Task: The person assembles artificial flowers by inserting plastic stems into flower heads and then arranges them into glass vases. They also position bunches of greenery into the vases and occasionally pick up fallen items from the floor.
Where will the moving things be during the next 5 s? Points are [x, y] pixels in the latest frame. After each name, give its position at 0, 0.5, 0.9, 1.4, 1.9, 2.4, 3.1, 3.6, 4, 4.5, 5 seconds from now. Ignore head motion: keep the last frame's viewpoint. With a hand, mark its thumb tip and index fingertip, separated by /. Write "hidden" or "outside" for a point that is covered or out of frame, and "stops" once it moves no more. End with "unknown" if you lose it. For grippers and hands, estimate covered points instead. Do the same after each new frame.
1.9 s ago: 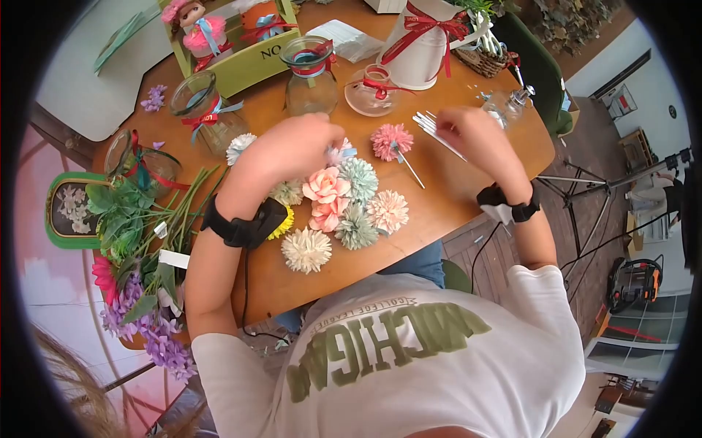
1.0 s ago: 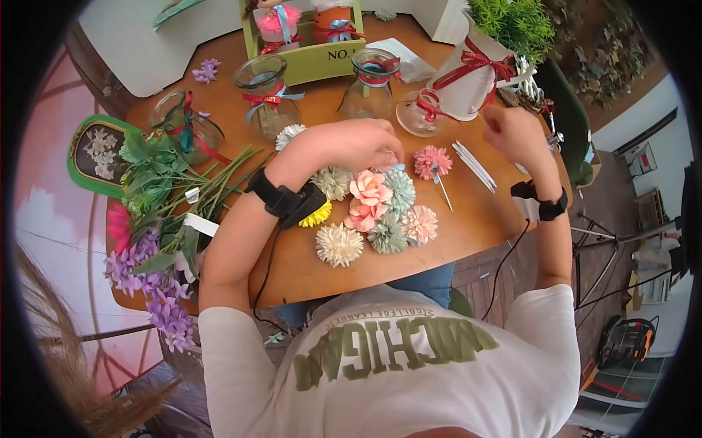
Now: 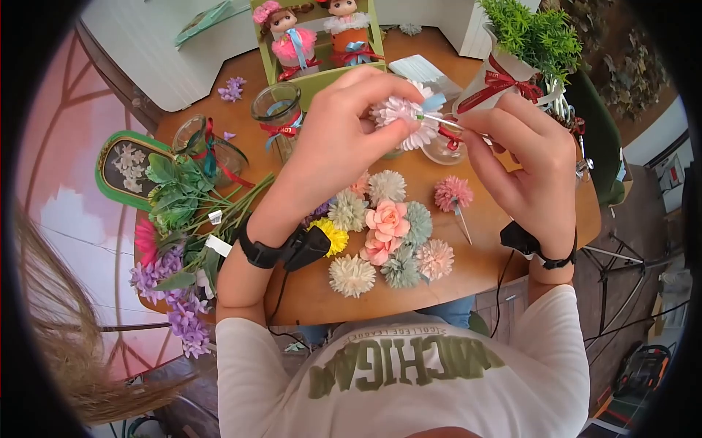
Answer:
pale pink pompom flower head: [406, 117] [403, 119] [416, 134] [424, 166] [441, 192] [430, 185] stops
light peach pompom flower head: [434, 260] [434, 260] [434, 260] [434, 260] [434, 260] [434, 260] [432, 271] [406, 247] [438, 176] [424, 133] [422, 122]
white plastic stem: [444, 122] [440, 125] [438, 136] [441, 190] [441, 226] [447, 212] stops
left hand: [406, 125]/[413, 103] [404, 124]/[411, 100] [414, 137]/[426, 116] [416, 167]/[433, 158] [440, 198]/[458, 170] [396, 229]/[393, 192] [412, 282]/[432, 260] [393, 241]/[399, 234] [433, 174]/[455, 152] [416, 137]/[433, 111] [422, 128]/[423, 112]
right hand: [473, 137]/[475, 128] [467, 141]/[471, 134] [459, 145]/[456, 137] [474, 126]/[482, 115] [477, 116]/[484, 110] [448, 181]/[436, 151] [434, 175]/[425, 165] [508, 170]/[507, 161] [504, 196]/[507, 190] [505, 192]/[507, 189] [514, 164]/[510, 155]

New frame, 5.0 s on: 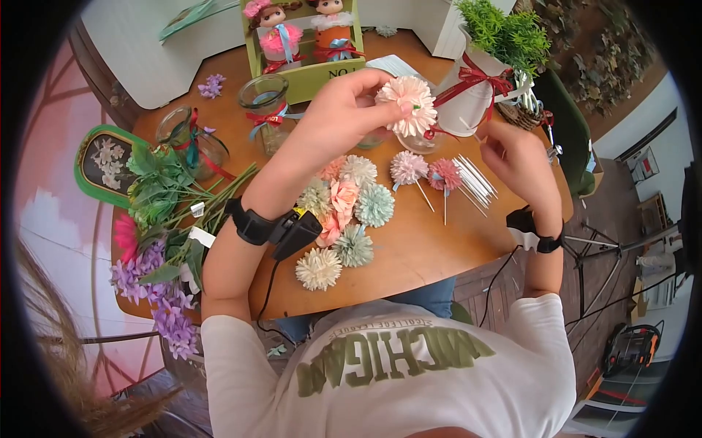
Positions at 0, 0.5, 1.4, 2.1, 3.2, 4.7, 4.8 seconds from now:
light peach pompom flower head: [407, 106] [407, 94] [407, 95] [418, 104] [430, 195] stops
mint green pompom flower head: [373, 205] [373, 205] [373, 205] [373, 205] [373, 205] [414, 119] [415, 120]
white plastic stem: [461, 136] [445, 114] [440, 115] [433, 127] [446, 225] stops
left hand: [409, 110]/[407, 98] [405, 99]/[396, 86] [402, 99]/[392, 80] [409, 116]/[408, 95] [399, 194]/[404, 164] [420, 139]/[428, 98] [418, 135]/[423, 101]
right hand: [489, 146]/[484, 139] [472, 128]/[472, 118] [465, 119]/[469, 119] [458, 130]/[459, 125] [466, 102]/[472, 94] [490, 155]/[492, 150] [494, 140]/[499, 133]

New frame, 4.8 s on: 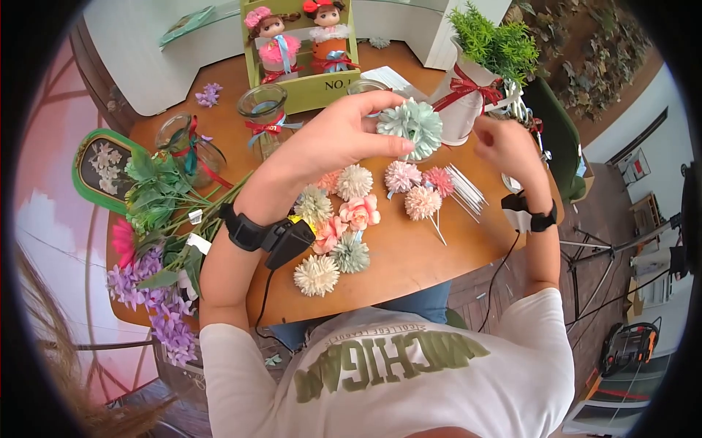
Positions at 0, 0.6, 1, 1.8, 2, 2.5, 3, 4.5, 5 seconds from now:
mint green pompom flower head: [410, 129] [402, 112] [401, 115] [402, 133] [413, 153] [428, 158] stops
coral pink rose head: [360, 211] [360, 211] [360, 211] [360, 211] [360, 211] [382, 207] [383, 189] [397, 120] [394, 112]
white plastic stem: hidden hidden hidden hidden hidden hidden hidden [467, 105] [449, 111]
left hand: [413, 143]/[417, 111] [401, 125]/[390, 111] [402, 126]/[388, 111] [388, 148]/[388, 126] [407, 162]/[404, 137] [377, 208]/[373, 190] [367, 194]/[372, 186] [402, 124]/[400, 112] [404, 122]/[401, 110]
right hand: [485, 148]/[489, 141] [461, 136]/[462, 130] [450, 136]/[455, 134] [439, 136]/[451, 135] [456, 124]/[463, 116] [458, 137]/[461, 126] [476, 179]/[478, 173] [475, 121]/[470, 105] [446, 122]/[449, 114]

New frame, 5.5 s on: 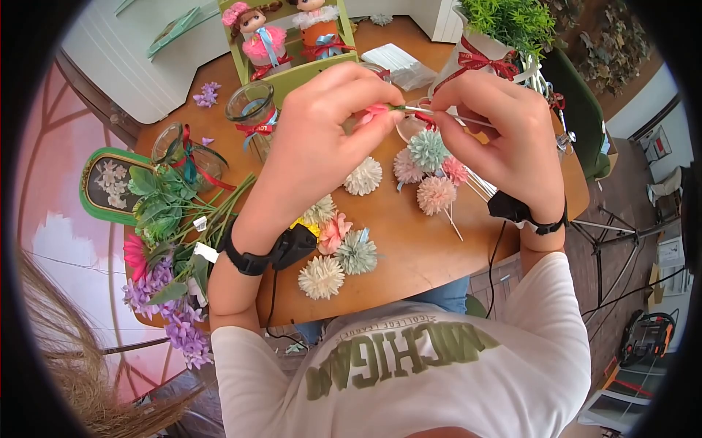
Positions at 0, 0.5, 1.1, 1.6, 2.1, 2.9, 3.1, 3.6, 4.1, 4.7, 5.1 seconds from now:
light peach pompom flower head: [435, 194] [435, 194] [435, 194] [435, 194] [435, 194] [435, 194] [423, 196] [415, 188] stops
mint green pompom flower head: [429, 150] [429, 150] [429, 150] [429, 150] [429, 150] [429, 150] [419, 158] [404, 141] stops
coral pink rose head: [373, 115] [391, 128] [386, 172] [383, 196] stops
white pompom flower head: [363, 175] [363, 175] [365, 179] [366, 181] [364, 147] [389, 212] [380, 218] [369, 190] [388, 140] [375, 101] [375, 100]
deep pink flower with stem: [454, 170] [454, 170] [454, 170] [454, 170] [454, 170] [458, 173] [443, 172] [428, 161] stops
white plastic stem: [453, 224] [453, 224] [453, 224] [453, 224] [453, 224] [453, 224] [453, 219] [440, 210] stops
white plastic stem: [437, 114] [450, 125] [418, 232] [420, 224] stops
white plastic stem: hidden hidden hidden hidden hidden hidden hidden hidden [458, 188] [410, 127] [414, 116]
left hand: [392, 116]/[391, 102] [407, 136]/[405, 121] [413, 195]/[428, 175] [357, 183]/[376, 164] [354, 153]/[368, 131] [374, 214]/[412, 205] [366, 222]/[394, 220] [355, 194]/[389, 178] [374, 147]/[374, 112] [378, 110]/[363, 75] [371, 113]/[362, 76]
right hand: [445, 114]/[446, 107] [429, 126]/[433, 117] [461, 101]/[469, 94] [422, 205]/[409, 193] [395, 213]/[404, 204] [455, 199]/[447, 130] [440, 191]/[427, 136] [483, 183]/[481, 176] [477, 194]/[476, 193] [446, 144]/[442, 133] [439, 130]/[437, 123]

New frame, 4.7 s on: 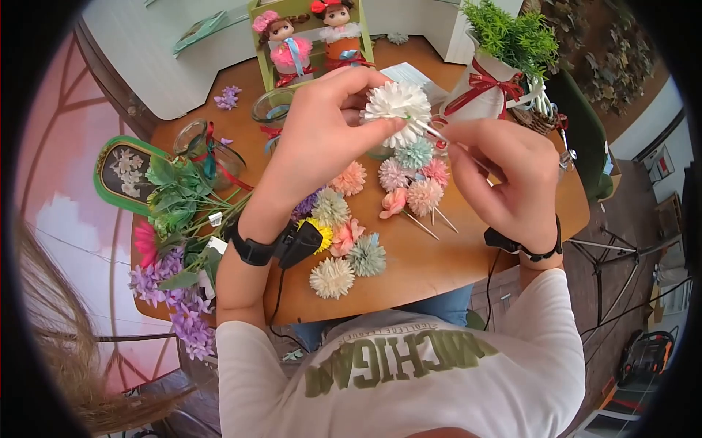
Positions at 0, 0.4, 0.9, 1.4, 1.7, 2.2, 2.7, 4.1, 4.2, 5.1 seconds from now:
white pompom flower head: [397, 113] [396, 113] [397, 114] [409, 125] [411, 127] [410, 131] [424, 174] stops
salmon orange pompom flower head: [349, 178] [349, 178] [349, 178] hidden hidden hidden hidden [383, 135] [387, 134] [399, 128]
white plastic stem: [432, 131] [432, 131] [431, 132] [453, 153] [456, 151] [450, 181] [445, 204] stops
left hand: [399, 121]/[387, 89] [392, 123]/[387, 90] [394, 125]/[388, 93] [399, 140]/[405, 107] [404, 142]/[411, 112] [403, 140]/[410, 116] [417, 173]/[419, 144] [384, 144]/[386, 133] [389, 147]/[385, 133] [399, 137]/[403, 115]
right hand: [457, 151]/[455, 141] [451, 141]/[450, 134] [449, 139]/[446, 131] [444, 147]/[450, 145] [441, 142]/[451, 141] [443, 144]/[458, 136] [474, 114]/[481, 108] [502, 182]/[502, 185] [500, 183]/[499, 187] [494, 141]/[499, 132]

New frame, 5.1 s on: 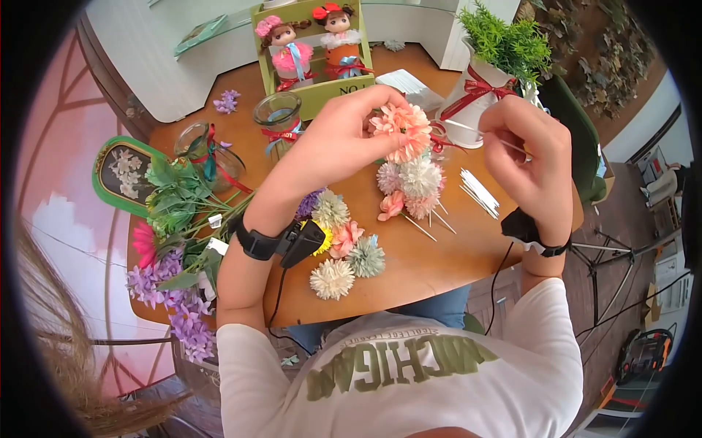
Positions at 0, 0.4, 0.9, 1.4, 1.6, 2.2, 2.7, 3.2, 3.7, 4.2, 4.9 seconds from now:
salmon orange pompom flower head: [401, 131] [401, 124] [401, 126] [403, 133] [400, 173] [405, 208] [382, 215] [382, 215] [382, 215] [382, 215] hidden
grey-green flower head with blue ribbon: [365, 258] [365, 258] [365, 258] [365, 258] [365, 258] [365, 258] [365, 258] [365, 258] [374, 263] [389, 195] [385, 188]
white plastic stem: [474, 130] [426, 129] [425, 133] [419, 182] [416, 197] [410, 231] [402, 232] stops
white plastic stem: hidden hidden hidden hidden hidden hidden hidden hidden [466, 194] [454, 175] [409, 180]
left hand: [401, 140]/[404, 119] [408, 137]/[404, 110] [403, 137]/[401, 110] [398, 143]/[407, 123] [394, 175]/[397, 154] [388, 219]/[400, 189] [351, 203]/[354, 165] [362, 215]/[364, 205] [359, 267]/[375, 247] [360, 208]/[383, 182] [362, 206]/[382, 193]
right hand: [491, 143]/[496, 134] [446, 140]/[455, 138] [441, 142]/[451, 137] [421, 156]/[431, 150] [433, 149]/[447, 137] [455, 140]/[465, 128] [476, 200]/[478, 195] [477, 195]/[472, 189] [484, 196]/[476, 185] [475, 186]/[461, 169] [447, 185]/[428, 171]

